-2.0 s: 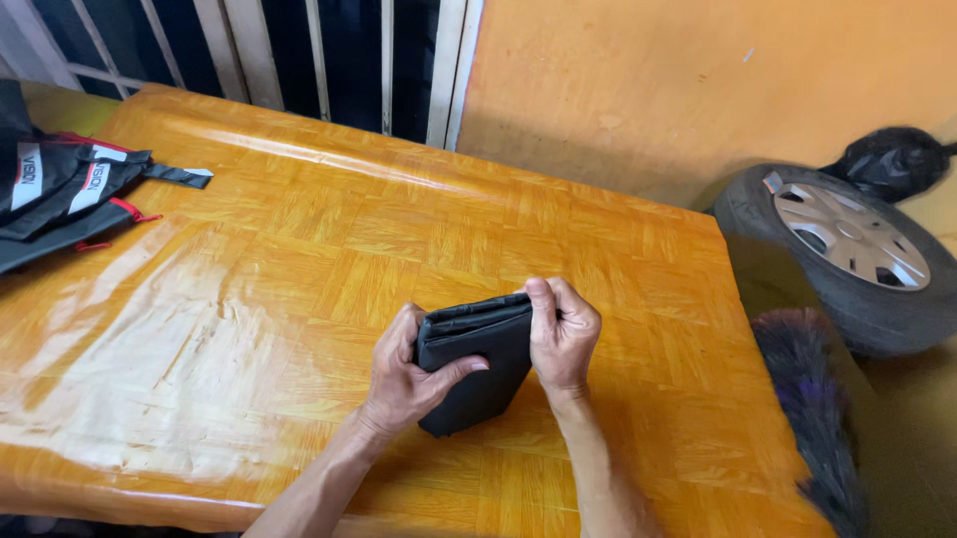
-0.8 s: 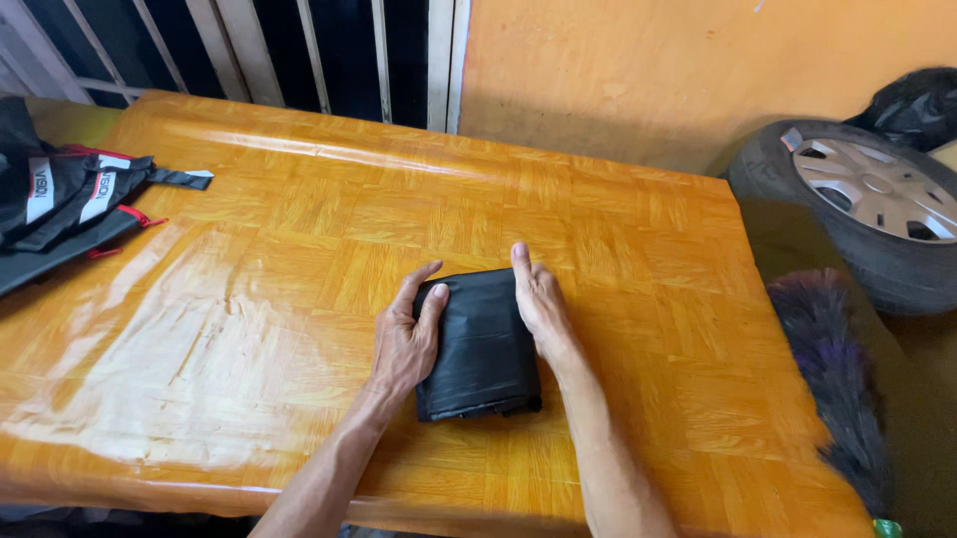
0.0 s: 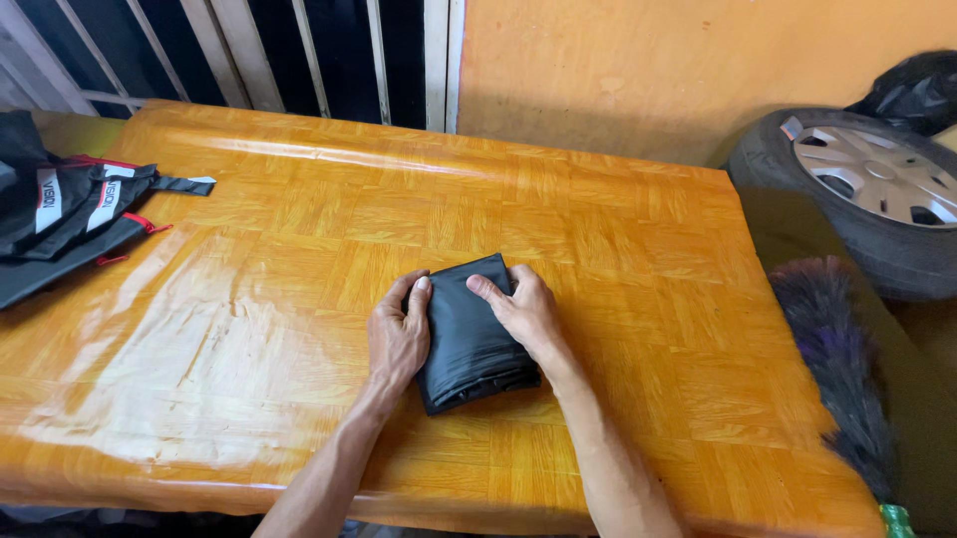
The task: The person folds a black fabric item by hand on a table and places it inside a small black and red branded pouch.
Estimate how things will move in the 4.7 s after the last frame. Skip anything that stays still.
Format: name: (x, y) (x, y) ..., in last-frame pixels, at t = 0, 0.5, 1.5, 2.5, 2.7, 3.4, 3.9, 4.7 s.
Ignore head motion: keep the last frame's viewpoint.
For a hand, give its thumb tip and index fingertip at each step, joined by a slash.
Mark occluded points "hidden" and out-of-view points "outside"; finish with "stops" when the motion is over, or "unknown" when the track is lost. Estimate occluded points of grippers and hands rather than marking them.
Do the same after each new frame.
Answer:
left hand: (425, 287)/(431, 279) (422, 286)/(429, 282) (475, 353)/(436, 287) (431, 302)/(428, 328) (443, 281)/(409, 300) (482, 329)/(473, 287) (487, 281)/(479, 281) (500, 282)/(485, 290)
right hand: (469, 288)/(498, 293) (432, 310)/(457, 271) (526, 349)/(519, 295) (519, 295)/(513, 317) (504, 274)/(507, 316) (486, 276)/(503, 309) (495, 277)/(504, 304) (509, 273)/(502, 311)

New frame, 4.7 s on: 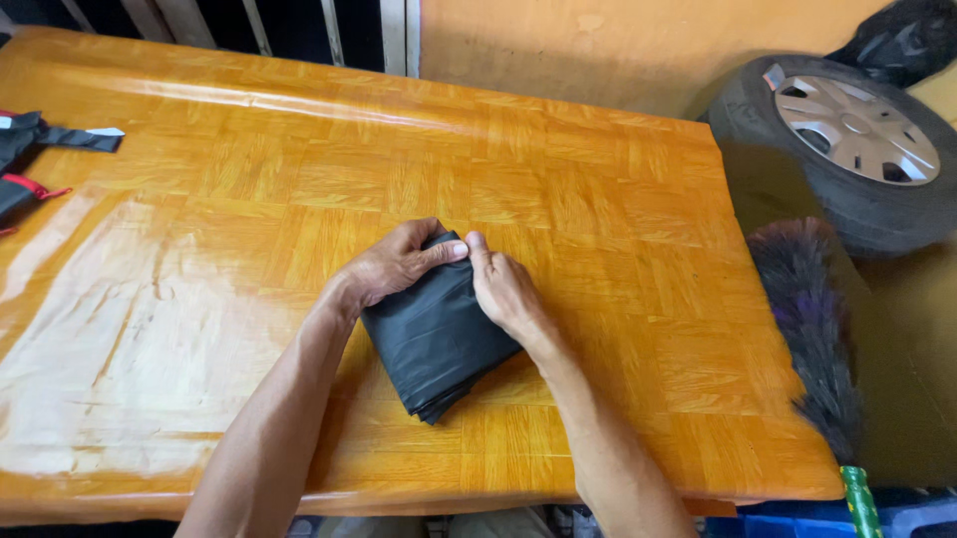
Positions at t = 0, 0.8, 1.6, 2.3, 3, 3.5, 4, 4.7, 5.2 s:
folded black fabric: (441, 329) (433, 305) (441, 318) (439, 248) (444, 243) (358, 230) (277, 255) stops
black pouch with red zipper and logo: (13, 199) (13, 199) (13, 199) (13, 199) (13, 199) (13, 199) (13, 199) outside outside
left hand: (467, 253)/(451, 260) (442, 230)/(434, 236) (434, 218)/(434, 240) (454, 228)/(415, 201) (451, 242)/(415, 195) (343, 225)/(305, 192) (8, 212)/outside outside outside
right hand: (477, 243)/(470, 282) (430, 246)/(463, 233) (407, 288)/(421, 270) (499, 206)/(488, 227) (465, 207)/(485, 232) (365, 191)/(412, 209) (257, 207)/(326, 210) stops

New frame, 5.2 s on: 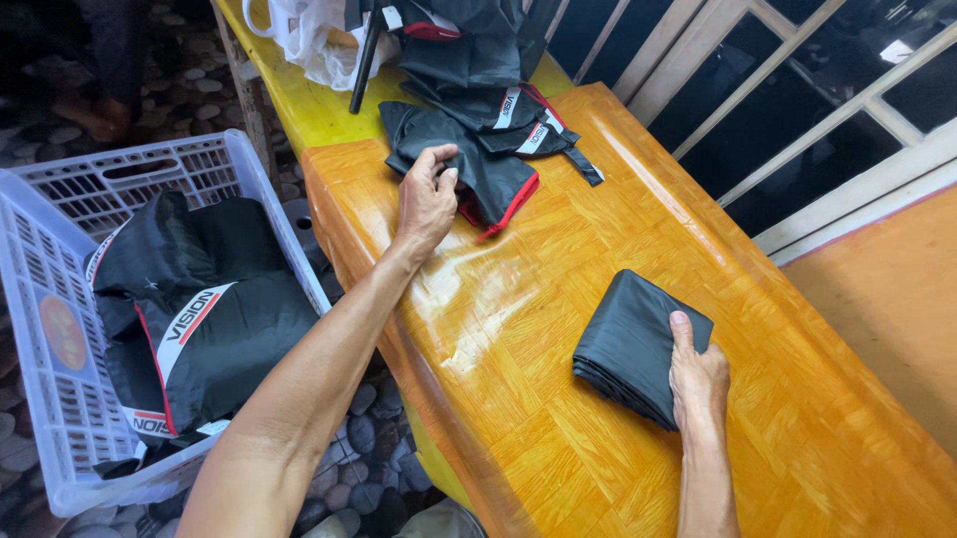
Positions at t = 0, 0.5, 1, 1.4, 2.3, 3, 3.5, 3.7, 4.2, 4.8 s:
folded black fabric: (639, 347) (637, 343) (638, 347) (634, 348) (630, 347) (632, 349) (633, 348) (637, 361) (716, 499) outside
black pouch with red zipper and logo: (467, 167) (509, 186) (533, 201) (533, 201) (533, 201) (533, 201) (546, 204) (559, 223) (575, 331) (568, 326)
black pouch with red zipper and white tag: hidden (408, 134) (405, 149) (386, 180) (358, 190) (357, 167) (405, 139) stops
left hand: (454, 177)/(454, 156) (504, 240)/(501, 223) (445, 205)/(422, 161) (400, 245)/(386, 227) (501, 231)/(501, 220) (454, 217)/(418, 182) (556, 240)/(557, 216) (583, 291)/(573, 280) (671, 387)/(656, 351) (679, 387)/(675, 384)
right hand: (680, 316)/(690, 350) (681, 316)/(689, 351) (683, 317)/(689, 352) (681, 322)/(694, 351) (679, 328)/(680, 357) (680, 326)/(680, 356) (680, 327)/(682, 358) (682, 339)/(686, 368) (749, 450)/(749, 480) (790, 497)/(798, 522)

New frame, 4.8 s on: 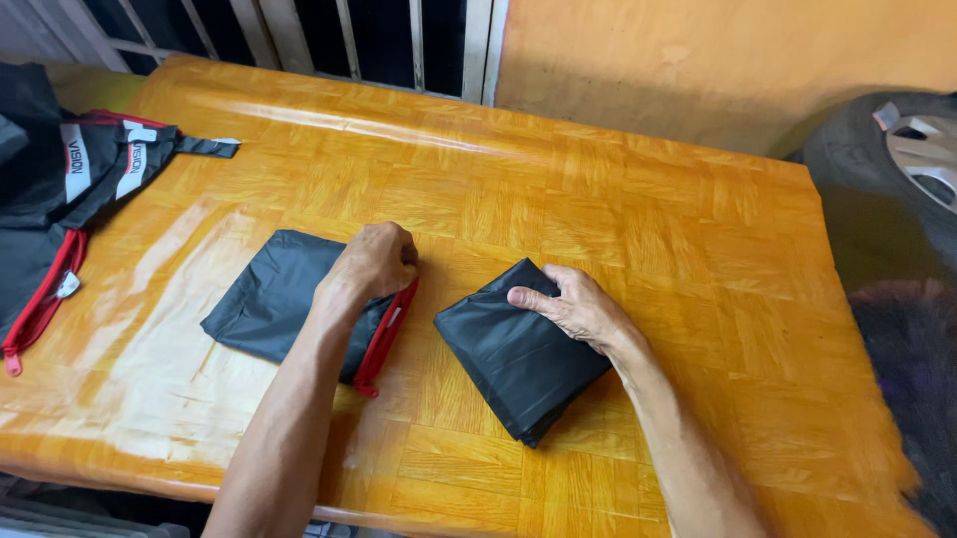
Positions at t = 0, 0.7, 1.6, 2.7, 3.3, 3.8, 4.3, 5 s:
folded black fabric: (522, 348) (558, 337) (617, 314) (610, 325) (585, 291) (532, 308) (537, 340) (541, 359)
black pouch with red zipper and logo: (307, 303) (392, 281) (485, 237) (493, 231) (559, 131) (530, 175) (573, 226) (566, 266)
left hand: (414, 275)/(415, 273) (474, 267)/(481, 266) (550, 273)/(579, 257) (569, 290)/(572, 267) (606, 220)/(562, 183) (537, 269)/(516, 242) (549, 318)/(533, 277) (542, 343)/(533, 247)
right hand: (509, 296)/(537, 304) (541, 295)/(576, 286) (568, 290)/(605, 268) (579, 302)/(586, 291) (601, 247)/(629, 244) (549, 312)/(586, 231) (577, 309)/(590, 291) (585, 336)/(612, 276)

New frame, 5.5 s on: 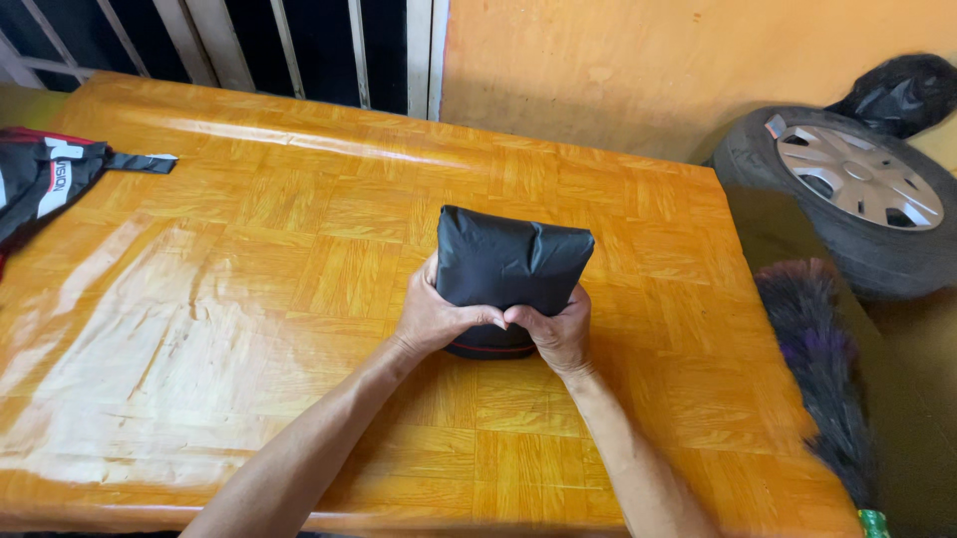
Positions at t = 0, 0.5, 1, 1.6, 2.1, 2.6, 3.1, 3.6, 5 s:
black pouch with red zipper and logo: (508, 276) (503, 283) (498, 293) (497, 258) (501, 258) (502, 263) (506, 265) (504, 277) (478, 285)
left hand: (504, 329)/(476, 272) (490, 341)/(471, 284) (500, 324)/(479, 279) (470, 272)/(436, 249) (479, 309)/(461, 286) (468, 305)/(457, 301) (455, 301)/(453, 296) (473, 322)/(477, 304) (516, 326)/(521, 313)
right hand: (508, 318)/(533, 293) (505, 336)/(528, 304) (504, 319)/(530, 288) (508, 310)/(544, 277) (516, 316)/(549, 301) (536, 317)/(553, 325) (539, 321)/(554, 322) (501, 282)/(525, 259) (508, 250)/(525, 219)

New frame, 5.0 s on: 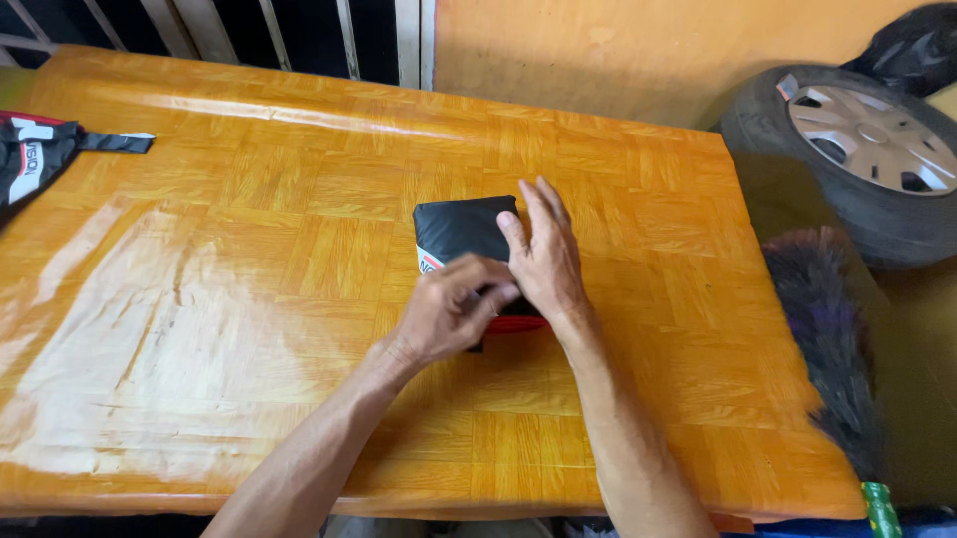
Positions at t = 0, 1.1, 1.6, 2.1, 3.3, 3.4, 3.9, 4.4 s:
black pouch with red zipper and logo: (473, 260) (474, 255) (470, 247) (472, 262) (455, 268) (454, 268) (456, 267) (473, 252)
left hand: (513, 303)/(517, 289) (474, 257)/(449, 211) (447, 225)/(440, 220) (476, 274)/(443, 205) (388, 192)/(396, 187) (379, 189)/(390, 187) (461, 238)/(440, 242) (473, 266)/(455, 260)
right hand: (504, 223)/(521, 190) (485, 244)/(524, 190) (491, 229)/(514, 208) (480, 239)/(485, 205) (467, 254)/(488, 211) (468, 253)/(489, 211) (484, 206)/(494, 220) (500, 197)/(491, 226)

